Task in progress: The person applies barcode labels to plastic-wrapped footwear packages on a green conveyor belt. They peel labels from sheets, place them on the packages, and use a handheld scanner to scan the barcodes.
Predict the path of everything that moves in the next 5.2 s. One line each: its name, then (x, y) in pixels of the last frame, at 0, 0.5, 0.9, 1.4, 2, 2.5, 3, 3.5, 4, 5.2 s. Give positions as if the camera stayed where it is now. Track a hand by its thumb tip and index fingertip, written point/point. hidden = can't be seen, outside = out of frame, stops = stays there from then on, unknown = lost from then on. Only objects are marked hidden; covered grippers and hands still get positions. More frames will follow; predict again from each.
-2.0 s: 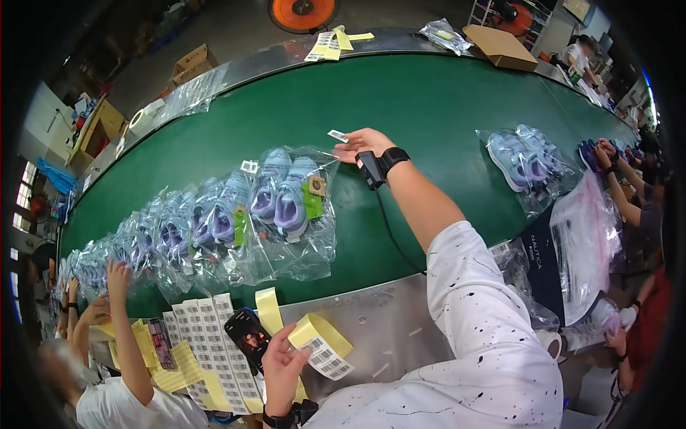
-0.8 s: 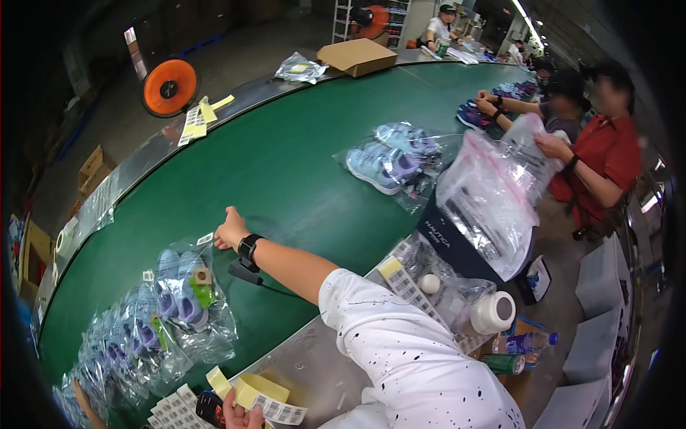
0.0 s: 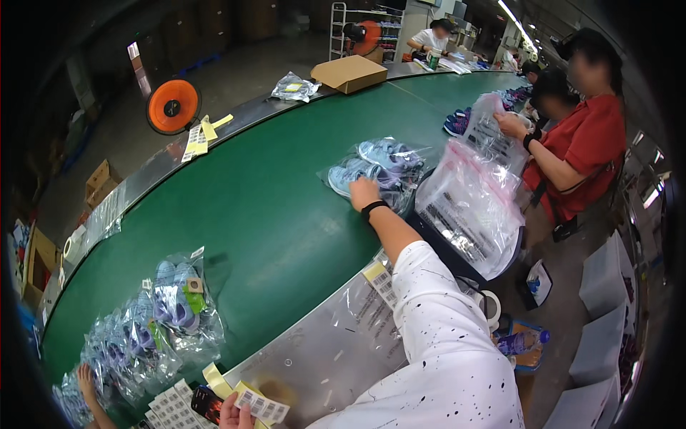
short barcode label strip with yellow backing: (260, 405) (260, 405) (265, 399) (264, 405) (265, 401) (269, 398) (273, 396) (277, 392) (270, 378) (265, 395)
bagged pair of light blue shoes: (362, 180) (202, 290) stops
small white barcode label: hidden hidden (224, 411) (181, 248) (190, 238) (194, 239) (198, 238) (212, 233) (161, 275) (161, 275)
bagged pair of light blue shoes: (392, 157) (392, 157) (392, 157) (392, 157) (392, 157) (392, 157) (392, 157) (392, 157) (375, 159) (194, 301)
left hand: (243, 404)/(238, 393) (249, 404)/(241, 393) (261, 400)/(247, 385) (257, 406)/(244, 393) (254, 400)/(244, 389) unknown
right hand: (353, 191)/(353, 190) (231, 352)/(221, 345) (253, 382)/(250, 378) (246, 204)/(247, 205) (229, 218)/(227, 222) (228, 219)/(227, 223) (230, 220)/(230, 219) (236, 225)/(242, 212) (382, 165)/(380, 149) (263, 376)/(260, 373)

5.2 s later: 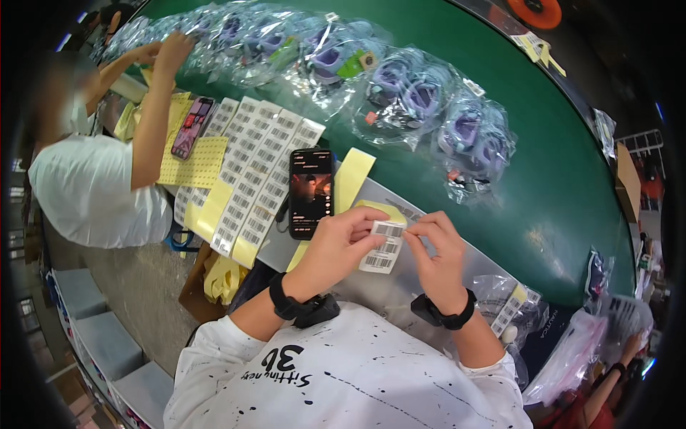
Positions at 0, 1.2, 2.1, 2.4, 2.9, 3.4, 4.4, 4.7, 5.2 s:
short barcode label strip with yellow backing: (383, 245) (388, 253) (372, 244) (375, 242) (375, 240) (371, 238) (225, 169) (246, 129) (250, 133)
small white barcode label: (388, 230) (390, 245) (521, 126) (505, 115) (486, 112) (474, 90) stops
yellow sheet of small stickers: (197, 163) (197, 163) (197, 163) (197, 163) (197, 163) (197, 163) (197, 163) (181, 165) (236, 174)
left hand: (380, 240)/(384, 221) (380, 250)/(387, 222) (360, 238)/(362, 210) (366, 237)/(368, 209) (364, 234)/(366, 206) (369, 232)/(377, 212) (205, 166)/(204, 163) (205, 156)/(205, 147) (216, 154)/(217, 140)
right hand: (409, 235)/(413, 231) (412, 248)/(419, 247) (501, 131)/(517, 129) (512, 117)/(512, 119) (492, 111)/(493, 113) (487, 103)/(489, 84) (220, 152)/(228, 153) (231, 104)/(237, 102) (235, 114)/(236, 111)

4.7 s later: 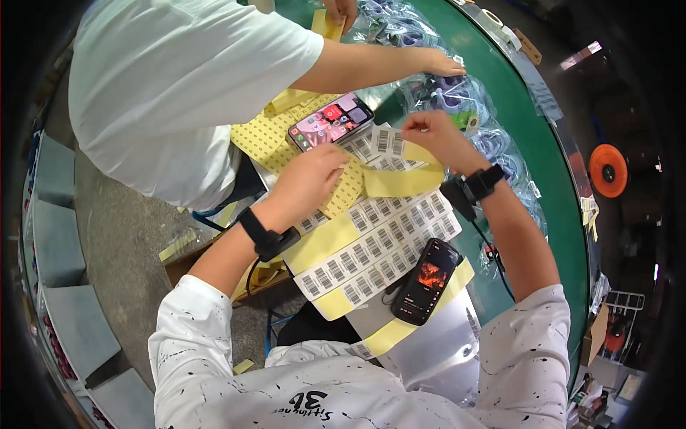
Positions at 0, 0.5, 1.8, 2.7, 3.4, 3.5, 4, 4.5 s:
short barcode label strip with yellow backing: (397, 175) (384, 171) (365, 176) (359, 178) (361, 190) (360, 189) (349, 155) (288, 192)
yellow sheet of small stickers: (287, 148) (340, 198) (287, 149) (279, 160) (331, 126) (331, 124) (284, 133) (302, 147)
left hand: (341, 172)/(346, 160) (341, 169)/(352, 157) (313, 209)/(341, 184) (323, 174)/(330, 165) (346, 154)/(346, 160) (348, 153)/(345, 160) (308, 174)/(302, 178) (247, 206)/(249, 213)
right hand: (400, 139)/(402, 139) (382, 141)/(381, 137) (364, 141)/(357, 133) (357, 145)/(356, 135) (356, 151)/(356, 139) (354, 149)/(355, 137) (358, 142)/(360, 132) (363, 139)/(364, 123)

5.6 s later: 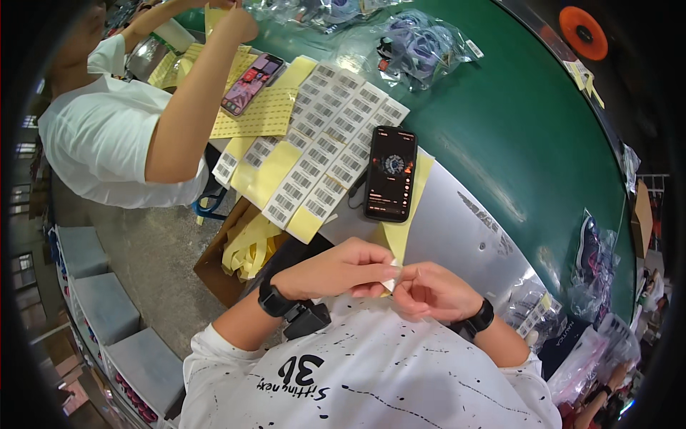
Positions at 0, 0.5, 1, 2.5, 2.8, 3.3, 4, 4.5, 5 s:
long yellow backing strip with few labels: (400, 236) (467, 189) (367, 91) (364, 96) (362, 95) (366, 93) (369, 89) (349, 94) (314, 162)
left hand: (394, 274)/(388, 290) (372, 236)/(370, 247) (335, 141)/(338, 134) (327, 132)/(325, 132) (328, 138)/(323, 133) (326, 149)/(332, 137) (323, 146)/(325, 142) (326, 148)/(329, 141) (276, 218)/(277, 214)
right hand: (410, 275)/(391, 296) (494, 207)/(483, 196) (361, 113)/(361, 111) (342, 127)/(342, 123) (346, 120)/(349, 124) (341, 121)/(343, 128) (343, 121)/(344, 130) (348, 115)/(345, 111) (350, 115)/(348, 112)

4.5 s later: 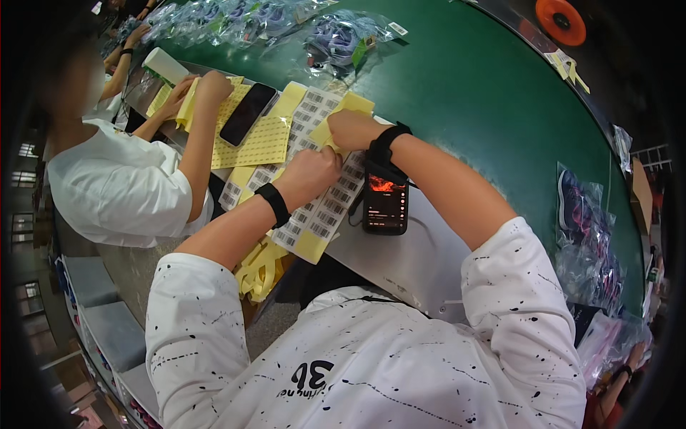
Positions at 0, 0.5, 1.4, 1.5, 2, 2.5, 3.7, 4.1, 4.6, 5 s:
long yellow backing strip with few labels: (339, 118) (312, 185) (325, 181) stops
bundle of long barcode label strips: hidden hidden (482, 388) (482, 388) (482, 388) (483, 388) (547, 352) (521, 274) (513, 246) (528, 227)
left hand: (322, 170)/(324, 164) (280, 240)/(281, 235) (438, 234)/(433, 236) (450, 234)/(444, 237) (416, 194)/(413, 198) (423, 204)/(419, 207) (485, 232)/(496, 212) (517, 267)/(511, 284) (489, 225)/(491, 232) (493, 251)/(487, 231)
right hand: (339, 137)/(337, 134) (342, 137)/(340, 135) (460, 305)/(455, 305) (465, 321)/(460, 321) (442, 368)/(437, 364) (459, 355)/(456, 347) (515, 419)/(519, 410) (585, 236)/(584, 219) (552, 214)/(549, 186) (507, 233)/(518, 200)

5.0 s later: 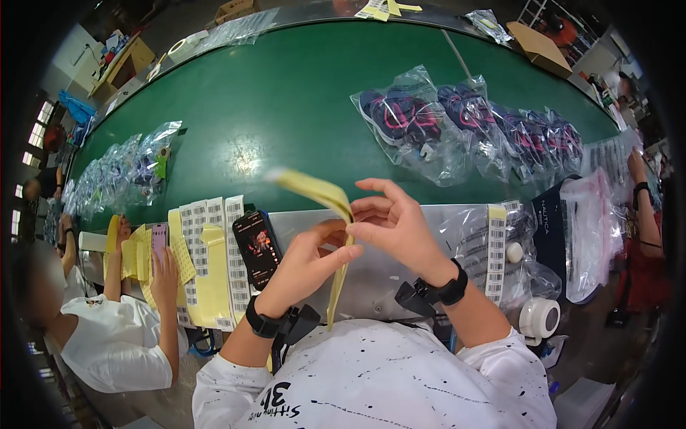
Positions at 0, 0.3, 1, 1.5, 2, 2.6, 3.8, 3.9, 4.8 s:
bundle of long barcode label strips: (345, 220) (355, 224) (356, 241) (336, 243) (307, 227) (260, 274) (216, 276) (215, 275) (199, 253)
left hand: (357, 248)/(353, 230) (357, 249)/(357, 230) (314, 223)/(321, 216) (282, 201)/(299, 197) (261, 183)/(283, 177) (218, 238)/(251, 227) (199, 254)/(202, 261) (198, 253)/(202, 260) (287, 225)/(284, 206)
right hand: (352, 228)/(358, 185) (360, 227)/(367, 187) (346, 251)/(349, 243) (344, 294)/(347, 292) (445, 301)/(446, 300) (543, 240)/(544, 232) (346, 243)/(342, 235) (345, 244)/(341, 236) (306, 227)/(310, 227)

